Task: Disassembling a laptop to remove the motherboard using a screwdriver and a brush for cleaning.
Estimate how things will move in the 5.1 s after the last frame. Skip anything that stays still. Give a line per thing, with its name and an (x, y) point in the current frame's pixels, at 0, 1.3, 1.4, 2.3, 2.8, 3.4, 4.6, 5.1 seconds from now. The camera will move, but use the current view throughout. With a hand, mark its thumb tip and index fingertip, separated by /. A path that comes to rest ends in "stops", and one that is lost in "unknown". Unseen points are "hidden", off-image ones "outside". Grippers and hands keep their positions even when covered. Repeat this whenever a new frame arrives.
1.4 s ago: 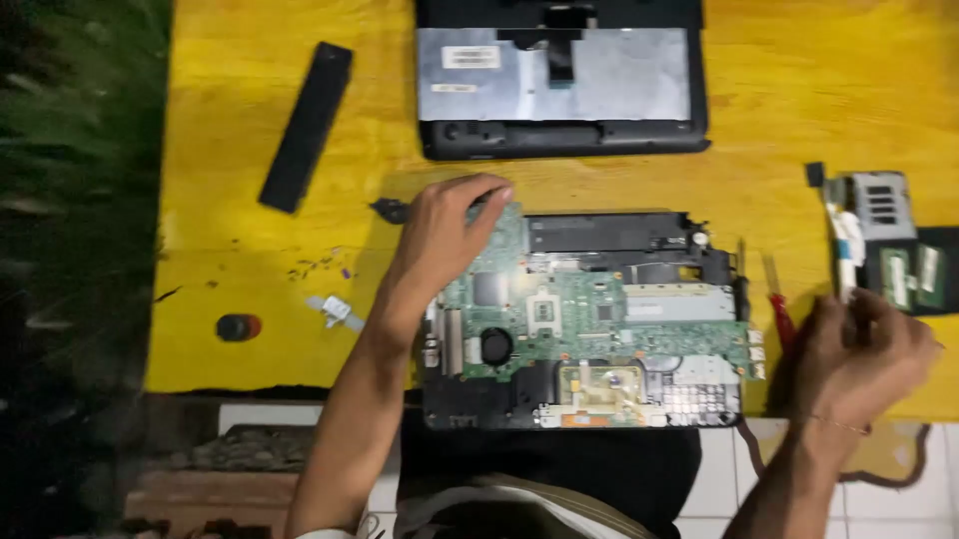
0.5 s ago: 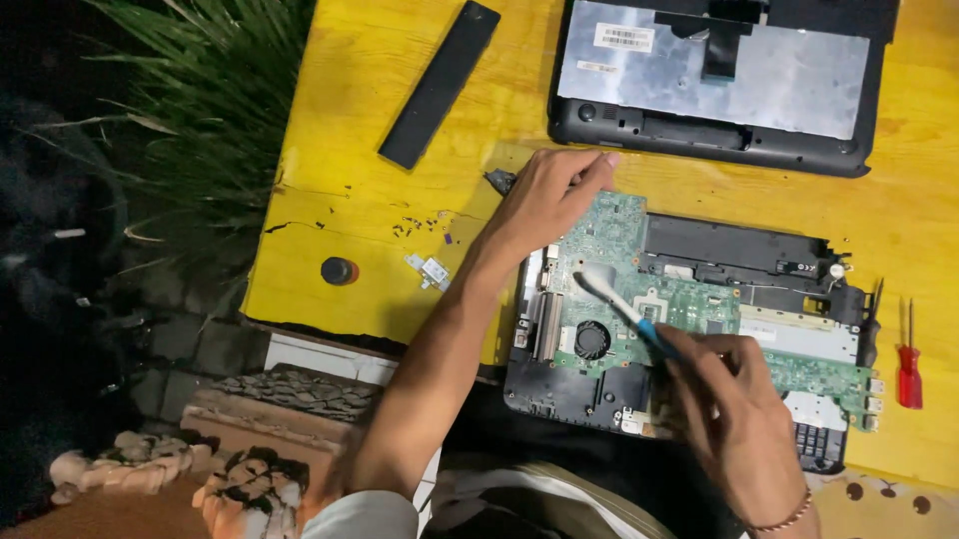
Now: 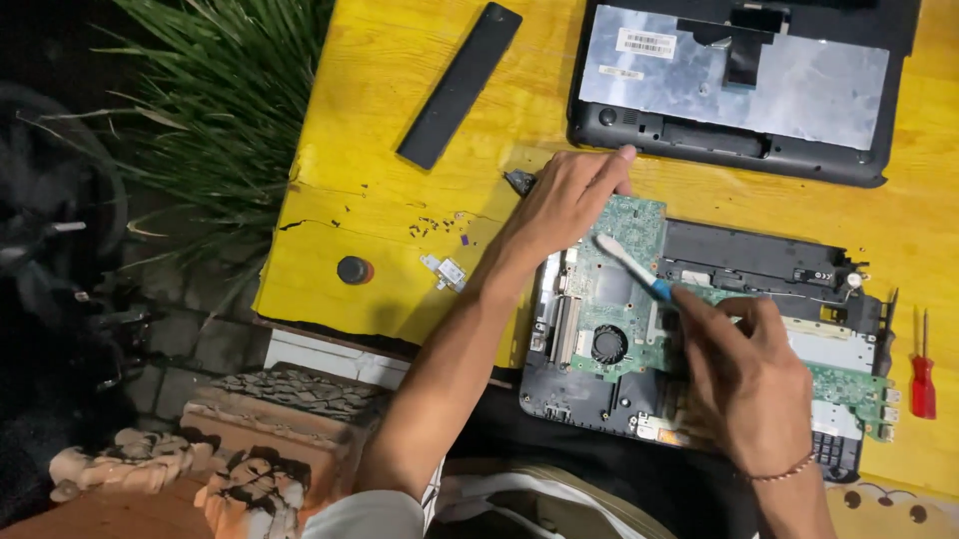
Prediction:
blue and white toothbrush: (659, 287) (652, 268) (649, 289) (648, 287) (657, 245) (648, 271) (673, 222) (652, 220)
left hand: (626, 159)/(631, 199) (632, 155)/(618, 203) (631, 153)/(622, 199) (632, 156)/(618, 207) (634, 199)/(623, 205) (631, 194)/(616, 203) (601, 128)/(621, 206) (606, 131)/(628, 197)
right hand: (686, 337)/(679, 296) (696, 292)/(674, 260) (698, 305)/(678, 271) (697, 314)/(676, 277) (703, 262)/(685, 236) (698, 289)/(678, 257) (716, 239)/(695, 214) (698, 237)/(685, 215)

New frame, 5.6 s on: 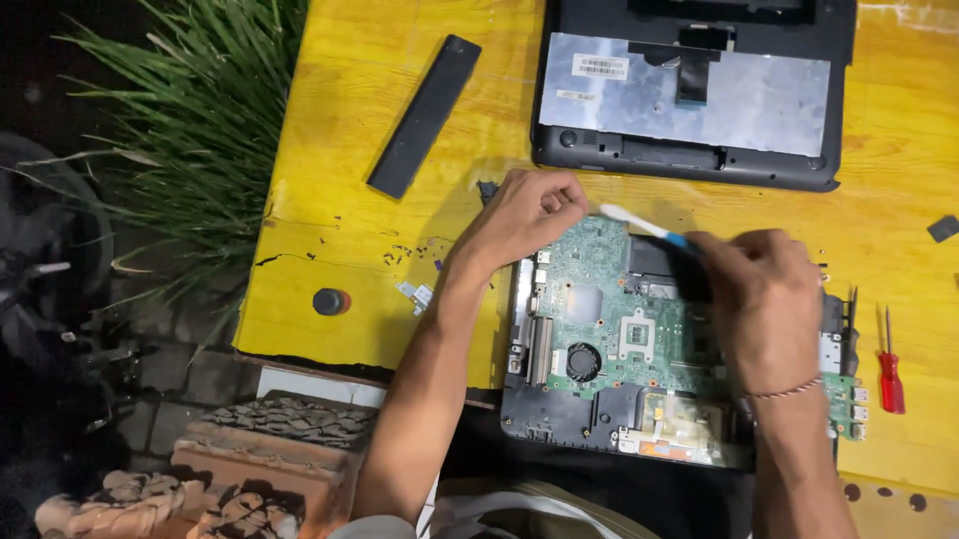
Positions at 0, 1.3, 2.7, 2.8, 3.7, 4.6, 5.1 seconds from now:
blue and white toothbrush: (673, 238) (687, 339) (738, 406) (720, 398) (739, 379) (760, 375) (720, 365)
left hand: (583, 214)/(590, 218) (607, 225)/(610, 222) (611, 228)/(607, 223) stops
right hand: (709, 258)/(691, 235) (740, 377)/(717, 335) (768, 450)/(768, 412) (763, 442)/(756, 401) (783, 427)/(772, 377) (804, 417)/(792, 367) (767, 406)/(745, 353)

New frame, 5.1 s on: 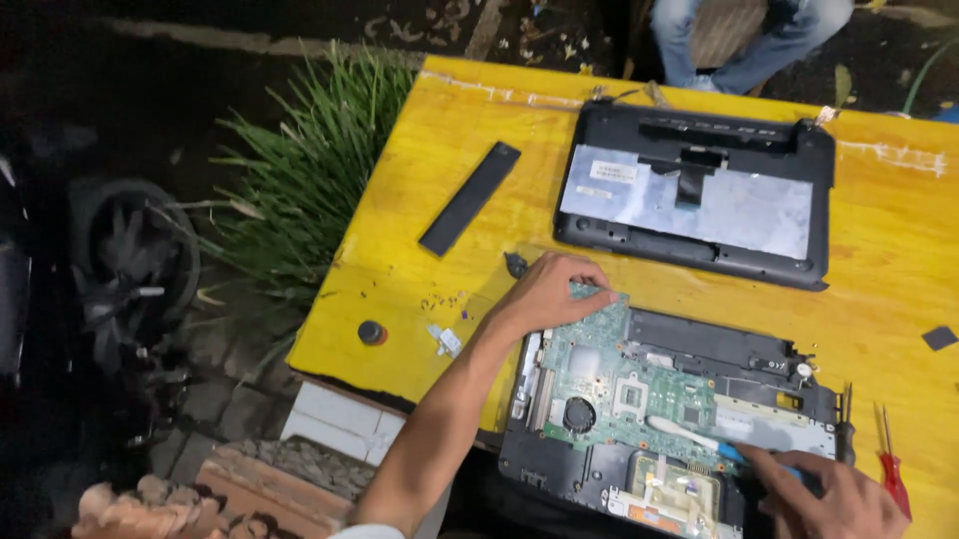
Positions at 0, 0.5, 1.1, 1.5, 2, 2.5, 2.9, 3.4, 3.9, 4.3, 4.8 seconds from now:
blue and white toothbrush: (724, 448) (755, 454) (727, 455) (729, 456) (772, 443) (763, 414) (698, 372) (681, 376) (679, 379) (759, 414) (767, 409)
right hand: (772, 499)/(748, 437) (776, 513)/(762, 445) (774, 514)/(755, 447) (780, 500)/(758, 454) (812, 498)/(797, 449) (787, 459)/(783, 421) (705, 391)/(713, 382) (703, 395)/(705, 389) (705, 395)/(705, 388) (788, 430)/(782, 415) (790, 419)/(795, 418)

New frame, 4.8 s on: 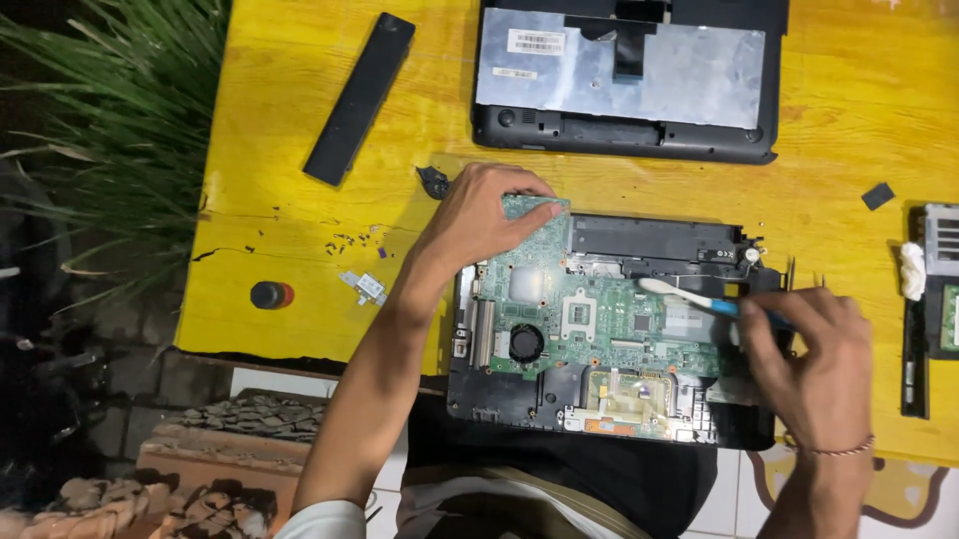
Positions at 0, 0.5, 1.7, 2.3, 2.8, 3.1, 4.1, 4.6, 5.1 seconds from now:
blue and white toothbrush: (716, 304) (702, 304) (694, 298) (720, 300) (708, 304) (742, 297) (689, 318) (672, 324) (701, 322)
right hand: (739, 311)/(743, 308) (734, 308)/(736, 309) (723, 296)/(728, 295) (744, 296)/(744, 297) (737, 310)/(746, 312) (774, 300)/(778, 298) (687, 299)/(668, 276) (679, 304)/(656, 279) (699, 309)/(688, 280)

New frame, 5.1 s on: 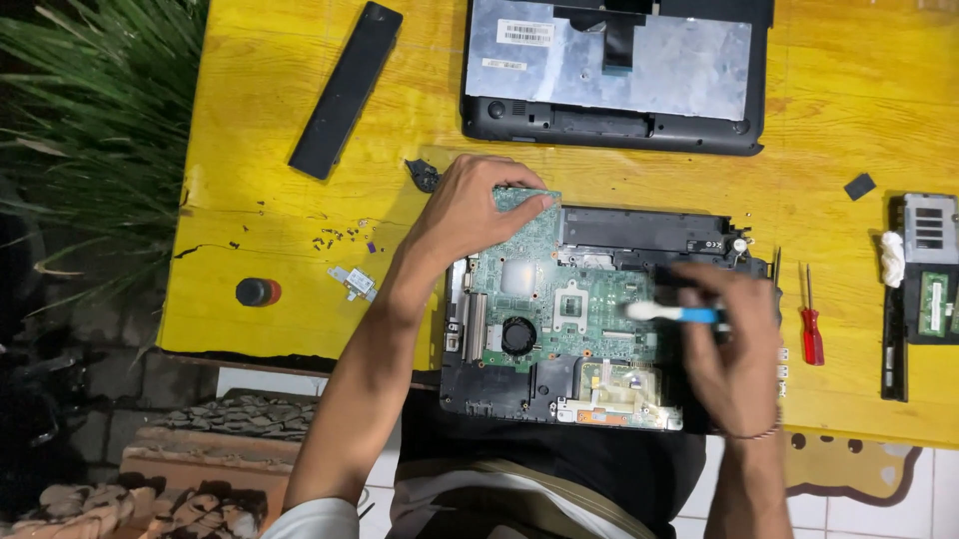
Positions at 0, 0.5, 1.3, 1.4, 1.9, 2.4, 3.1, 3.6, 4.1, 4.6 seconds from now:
blue and white toothbrush: (691, 314) (687, 294) (695, 283) (655, 280) (658, 278) (705, 330) (700, 368) (735, 367) (735, 394) (719, 409)
right hand: (688, 302)/(677, 272) (701, 300)/(712, 294) (705, 281)/(723, 288) (674, 281)/(693, 289) (667, 276)/(687, 282) (712, 338)/(729, 334) (713, 375)/(726, 376) (744, 373)/(759, 374) (752, 407)/(766, 404) (738, 430)/(746, 412)

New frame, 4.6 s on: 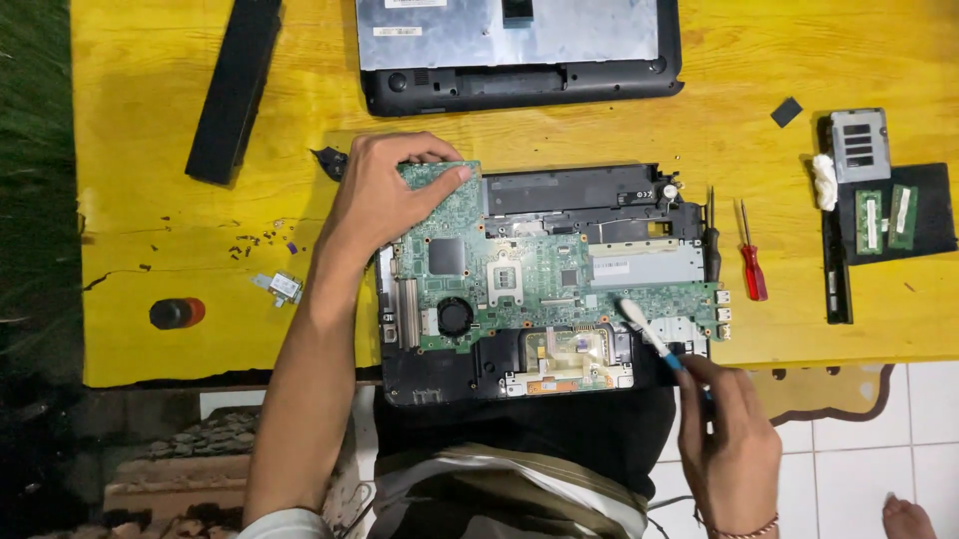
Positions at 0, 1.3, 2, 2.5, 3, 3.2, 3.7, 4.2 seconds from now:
blue and white toothbrush: (671, 361) (788, 346) (779, 334) (797, 329) (823, 307) (811, 304) (808, 296) (808, 312)
left hand: (464, 174)/(461, 157) (466, 170)/(459, 158) (672, 353)/(686, 288) (658, 294)/(696, 279) (684, 302)/(700, 278) (689, 308)/(701, 278) (689, 315)/(702, 280) (689, 316)/(699, 281)
right hand: (691, 380)/(697, 360) (757, 360)/(781, 353) (778, 351)/(774, 339) (801, 323)/(805, 343) (800, 298)/(800, 311) (796, 292)/(796, 305) (792, 284)/(795, 296) (790, 298)/(809, 304)

